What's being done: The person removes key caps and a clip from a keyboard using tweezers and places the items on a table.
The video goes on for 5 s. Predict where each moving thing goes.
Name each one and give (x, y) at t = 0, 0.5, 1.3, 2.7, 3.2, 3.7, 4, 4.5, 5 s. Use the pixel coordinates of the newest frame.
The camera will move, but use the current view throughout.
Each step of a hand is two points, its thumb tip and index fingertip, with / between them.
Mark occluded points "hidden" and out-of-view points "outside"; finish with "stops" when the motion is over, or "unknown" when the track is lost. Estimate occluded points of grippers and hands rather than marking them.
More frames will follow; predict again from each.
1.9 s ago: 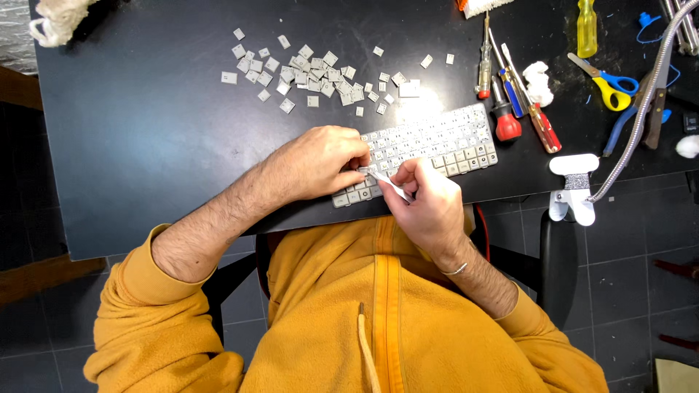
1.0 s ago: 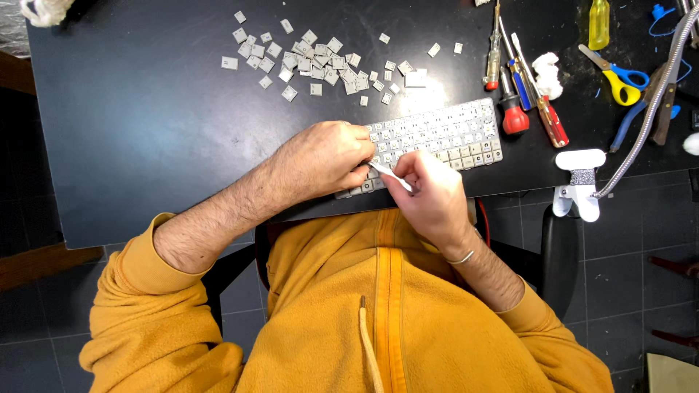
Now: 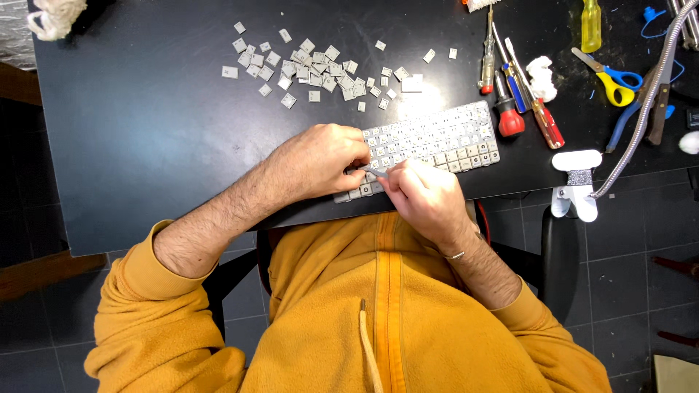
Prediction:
metal tweezers: (382, 175) (392, 172) (400, 167) (393, 178) (391, 178) (389, 179) (388, 180) (381, 183) (380, 183)
small grey key cap: (359, 169) (363, 162) (333, 93) hidden hidden hidden hidden hidden hidden
left hand: (362, 174)/(353, 168) (360, 167)/(355, 165) (334, 104)/(333, 104) (353, 178)/(355, 165) stops
right hand: (384, 178)/(394, 188) (386, 171)/(402, 170) (393, 162)/(406, 163) (387, 176)/(397, 174) (385, 175)/(395, 173) (384, 176)/(394, 174) (382, 177)/(394, 174) (377, 181)/(385, 180) (378, 181)/(381, 181)

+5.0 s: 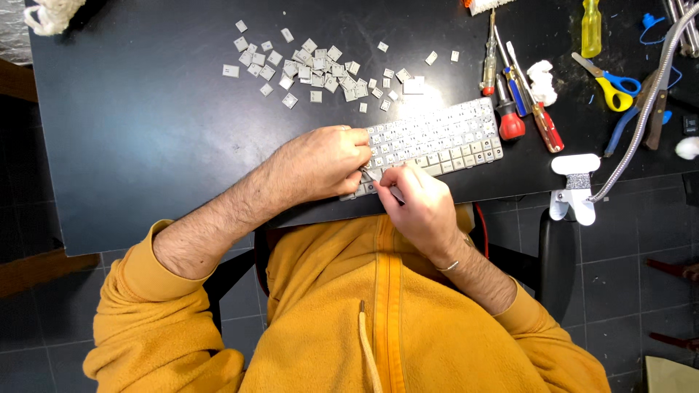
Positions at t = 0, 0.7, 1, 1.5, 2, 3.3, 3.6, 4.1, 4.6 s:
metal tweezers: (382, 183) (382, 183) (379, 178) (377, 176) (388, 167) (396, 156) (396, 158) (397, 168) (387, 186)
small grey key cap: hidden hidden (354, 169) (353, 168) (360, 153) (359, 112) (319, 57) hidden hidden
left hand: (356, 174)/(356, 166) (353, 175)/(353, 167) (354, 175)/(354, 168) (352, 174)/(352, 167) (359, 160)/(355, 158) (354, 127)/(357, 121) (315, 73)/(323, 61) (353, 170)/(348, 159) (338, 186)/(348, 173)
right hand: (380, 181)/(383, 181) (379, 179)/(392, 181) (378, 178)/(384, 183) (377, 177)/(384, 181) (380, 166)/(396, 171) (398, 158)/(405, 155) (397, 159)/(406, 157) (391, 164)/(405, 162) (384, 184)/(391, 178)

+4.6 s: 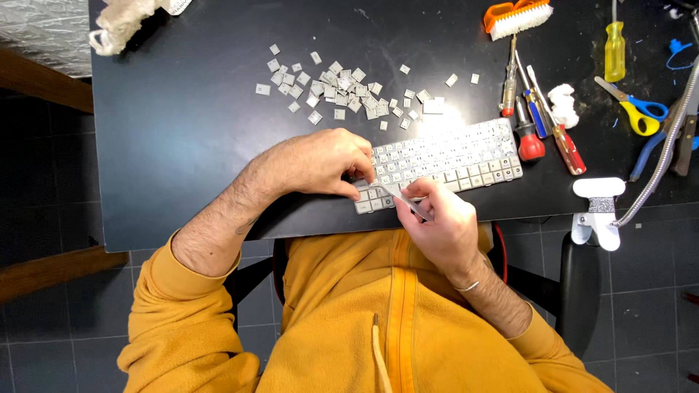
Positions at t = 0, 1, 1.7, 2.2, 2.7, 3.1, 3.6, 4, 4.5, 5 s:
metal tweezers: (404, 199) (401, 199) (397, 198) (394, 197) (387, 195) (396, 205) (400, 209) (395, 202) (394, 197) (396, 192)
left hand: (357, 198)/(367, 185) (358, 200)/(364, 179) (357, 200)/(362, 178) (356, 200)/(363, 179) (361, 198)/(364, 180) (367, 192)/(366, 186) (368, 179)/(364, 188) (363, 192)/(363, 185) (361, 187)/(360, 183) (361, 183)/(362, 177)
right hand: (401, 197)/(409, 192) (395, 196)/(406, 191) (393, 195)/(402, 193) (391, 196)/(402, 194) (391, 198)/(391, 200) (388, 201)/(396, 193) (393, 202)/(392, 205) (389, 200)/(399, 198) (391, 198)/(401, 196) (393, 194)/(402, 190)

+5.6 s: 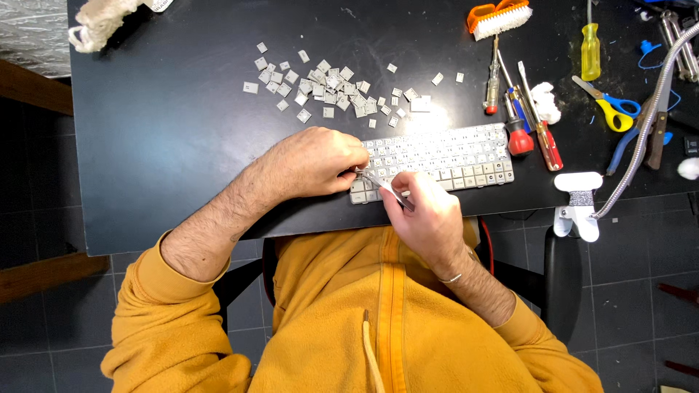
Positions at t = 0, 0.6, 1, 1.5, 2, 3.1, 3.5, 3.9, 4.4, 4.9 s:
metal tweezers: (386, 188) (387, 188) (389, 186) (403, 188) (398, 188) (391, 185) (402, 186) (397, 186) stops
thin metal wire clip: hidden hidden hidden hidden (359, 168) (348, 122) (349, 122) (352, 112) (348, 101) (341, 105)
left hand: (349, 174)/(351, 172) (349, 176)/(350, 171) (350, 176)/(347, 172) (351, 176)/(345, 174) (348, 172)/(348, 171) (334, 122)/(331, 124) (332, 120)/(333, 125) (336, 114)/(339, 118) (335, 103)/(338, 106) (332, 104)/(332, 109)
right hand: (384, 189)/(394, 186) (386, 189)/(395, 189) (389, 187)/(398, 189) (400, 186)/(402, 181) (394, 186)/(398, 184) (388, 183)/(391, 182) (395, 179)/(400, 180) stops

